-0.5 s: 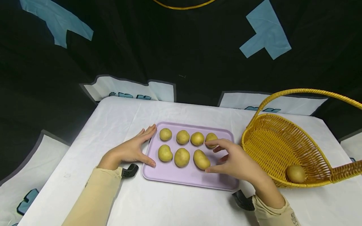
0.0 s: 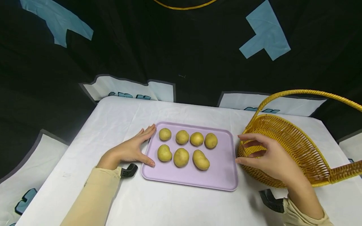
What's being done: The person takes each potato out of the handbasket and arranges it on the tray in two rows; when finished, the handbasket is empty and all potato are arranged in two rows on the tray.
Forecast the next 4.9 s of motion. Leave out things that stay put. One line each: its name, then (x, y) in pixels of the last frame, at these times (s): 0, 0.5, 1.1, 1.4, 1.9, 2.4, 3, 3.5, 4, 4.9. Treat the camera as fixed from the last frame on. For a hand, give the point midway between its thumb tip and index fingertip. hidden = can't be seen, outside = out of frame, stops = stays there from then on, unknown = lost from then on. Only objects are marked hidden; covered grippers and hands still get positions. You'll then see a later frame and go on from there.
yellow oval potato: (295, 175) (295, 175) (295, 175) (295, 175) (292, 172) (289, 170) (287, 170) (283, 163) (279, 151) (254, 149)
right hand: (232, 149) (264, 150) (274, 155) (277, 159) (277, 164) (276, 165) (275, 169) (272, 161) (268, 148) (245, 147)

